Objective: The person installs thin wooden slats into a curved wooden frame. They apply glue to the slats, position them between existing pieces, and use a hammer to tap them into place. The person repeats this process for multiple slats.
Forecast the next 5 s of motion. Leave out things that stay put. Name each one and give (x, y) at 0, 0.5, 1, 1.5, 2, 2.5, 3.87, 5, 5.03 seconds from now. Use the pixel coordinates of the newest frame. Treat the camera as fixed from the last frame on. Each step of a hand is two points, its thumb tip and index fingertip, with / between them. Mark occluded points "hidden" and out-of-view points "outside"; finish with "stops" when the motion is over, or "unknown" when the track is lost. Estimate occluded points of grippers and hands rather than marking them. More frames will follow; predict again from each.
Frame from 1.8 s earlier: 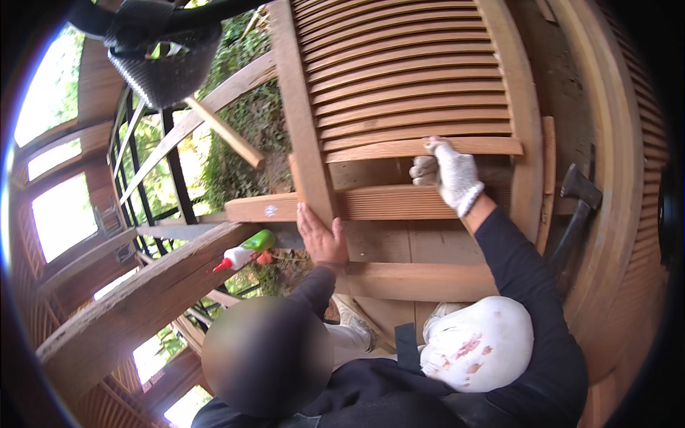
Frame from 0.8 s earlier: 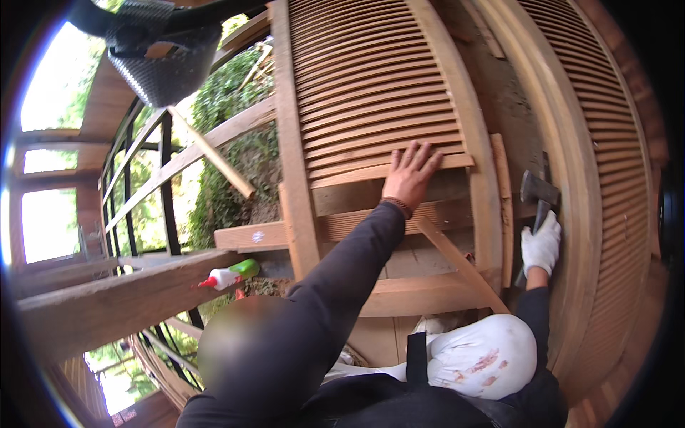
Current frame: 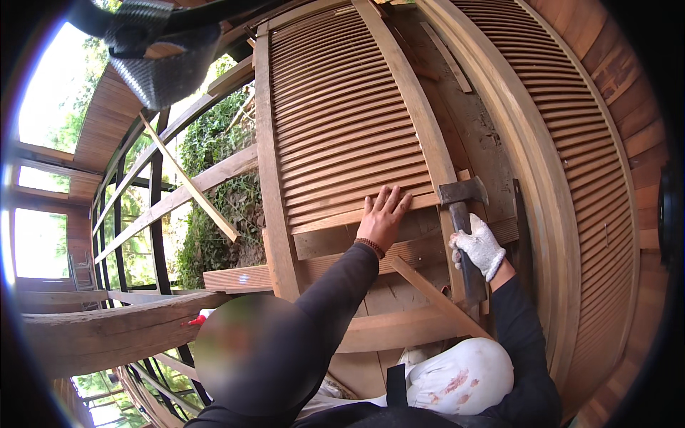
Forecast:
metal hatchet: (463, 223) (471, 216) (467, 221) (481, 232) (514, 243) (508, 235) stops
left hand: (394, 215)/(409, 192) (394, 212)/(407, 190) (389, 216)/(404, 193) (391, 216)/(409, 194) (401, 216)/(402, 223) (403, 202)/(409, 209) (401, 203)/(411, 210) (325, 216)/(339, 208) (322, 217)/(336, 211)
right hand: (453, 237)/(458, 228) (461, 227)/(467, 220) (459, 233)/(464, 225) (469, 247)/(481, 233) (505, 257)/(512, 252) (448, 235)/(469, 199) (449, 239)/(464, 198) (444, 209)/(450, 169) (444, 209)/(450, 169)

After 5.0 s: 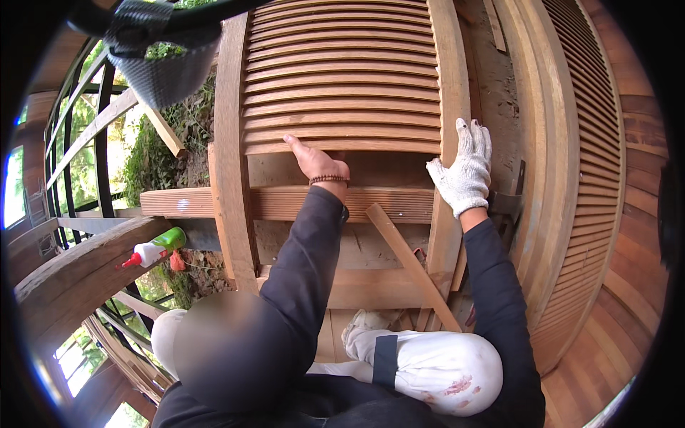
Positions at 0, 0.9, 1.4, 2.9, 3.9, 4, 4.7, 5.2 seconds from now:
thin wooden slat: (415, 270) (415, 270) (415, 270) (415, 270) (463, 234) (458, 224) (410, 218) (416, 229)
left hand: (287, 134)/(304, 128) (284, 137)/(301, 129) (288, 128)/(311, 131) (243, 172)/(216, 152) (300, 196)/(300, 177) (342, 231)/(356, 225) (340, 242)/(343, 236) (332, 266)/(360, 231)
right hand: (439, 161)/(462, 120) (439, 158)/(460, 116) (440, 156)/(461, 116) (392, 141)/(387, 151) (481, 217)/(478, 196) (497, 197)/(490, 175) (391, 273)/(380, 254) (444, 216)/(442, 208)

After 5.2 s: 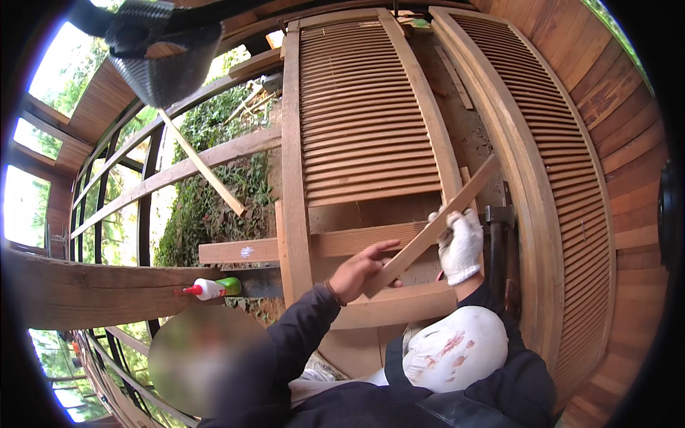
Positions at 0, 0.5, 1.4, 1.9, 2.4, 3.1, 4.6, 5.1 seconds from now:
green and white glue bottle: (214, 288) (214, 288) (212, 288) (202, 274) (259, 238) (284, 265) (485, 218) (448, 217)
thin wooden slat: (433, 228) (409, 239) (429, 193) (444, 223) (413, 238) (410, 247) (401, 248) (399, 248)
left hand: (381, 273)/(397, 249) (392, 240)/(407, 246) (215, 294)/(211, 299) (216, 274)/(208, 267) (279, 260)/(274, 237) (293, 286)/(285, 254) (315, 239)/(317, 250) (369, 249)/(372, 259)
right hand: (449, 215)/(446, 211) (446, 235)/(447, 226) (461, 188)/(453, 175) (469, 220)/(461, 212) (417, 229)/(409, 228) (434, 236)/(426, 231) (493, 235)/(510, 176) (459, 217)/(479, 180)

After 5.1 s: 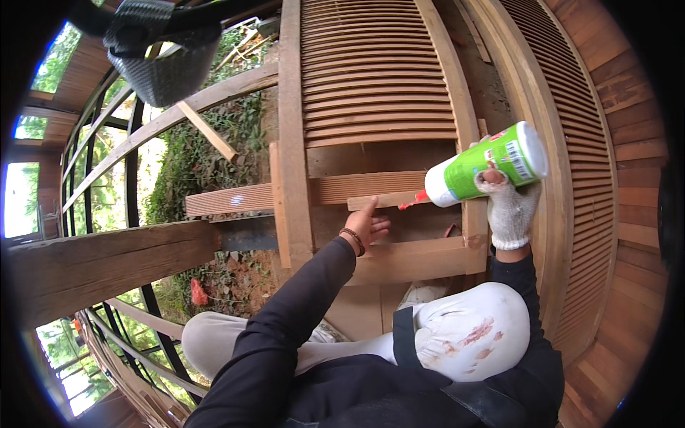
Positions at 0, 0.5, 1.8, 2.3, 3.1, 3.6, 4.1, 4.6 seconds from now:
green and white glue bottle: (482, 169) (576, 172) (532, 134) (537, 142) (511, 127) (518, 132) stops
thin wooden slat: (412, 199) (399, 194) (405, 256) (403, 248) (386, 211) (406, 190) (394, 171) (398, 157)
left hand: (375, 197)/(377, 208) (369, 151)/(375, 154) (439, 209)/(433, 221) (424, 199)/(420, 211) (332, 167)/(338, 168) (307, 162)/(312, 158) (336, 164)/(342, 160) (334, 153)/(338, 155)
right hand: (494, 172)/(515, 134) (630, 190)/(603, 135) (564, 126)/(566, 111) (559, 128)/(565, 119) (492, 134)/(493, 131) (463, 156)/(468, 145) (471, 181)/(469, 175) (463, 164)/(459, 164)

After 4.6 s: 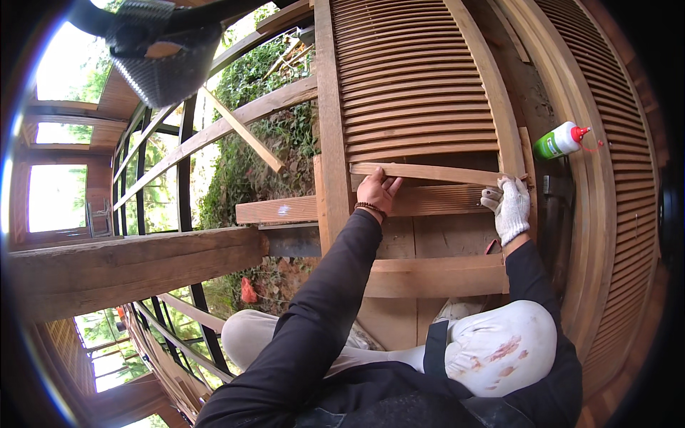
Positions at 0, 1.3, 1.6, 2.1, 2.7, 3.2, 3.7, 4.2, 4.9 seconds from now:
metal hatchet: (554, 205) (554, 205) (554, 205) (554, 205) (554, 205) (550, 212) (528, 194) (525, 189) (521, 190)
thin wooden slat: (437, 173) (431, 164) (431, 163) (429, 163) (432, 164) (430, 163) (428, 164) stops
left hand: (378, 166)/(382, 167) (379, 163)/(383, 163) (378, 162)/(382, 164) (374, 164)/(378, 165) (377, 165)/(385, 170) (461, 169)/(471, 152) (452, 169)/(470, 153) stops
right hand: (505, 177)/(501, 177) (502, 157)/(499, 160) (501, 157)/(499, 160) (495, 158)/(492, 162) (496, 164)/(494, 166) (540, 228)/(555, 221) (514, 212)/(521, 202) stops

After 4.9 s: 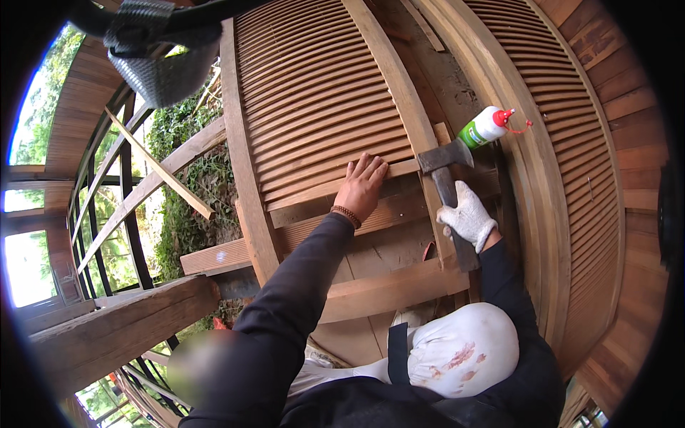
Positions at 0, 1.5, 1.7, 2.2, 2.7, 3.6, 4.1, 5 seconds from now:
metal hatchet: (446, 190) (418, 204) (415, 204) (423, 203) (427, 209) (426, 192) (427, 192) (490, 207)
left hand: (373, 184)/(385, 165) (371, 190)/(387, 167) (368, 190)/(386, 168) (376, 185)/(387, 167) (375, 183)/(382, 169) (381, 178)/(387, 166) (350, 172)/(357, 178) (355, 176)/(360, 181)
right hand: (438, 214)/(446, 202) (414, 226)/(428, 192) (411, 224)/(425, 191) (417, 227)/(429, 194) (458, 216)/(445, 195) (457, 192)/(446, 178) (459, 195)/(444, 178) (478, 223)/(496, 216)

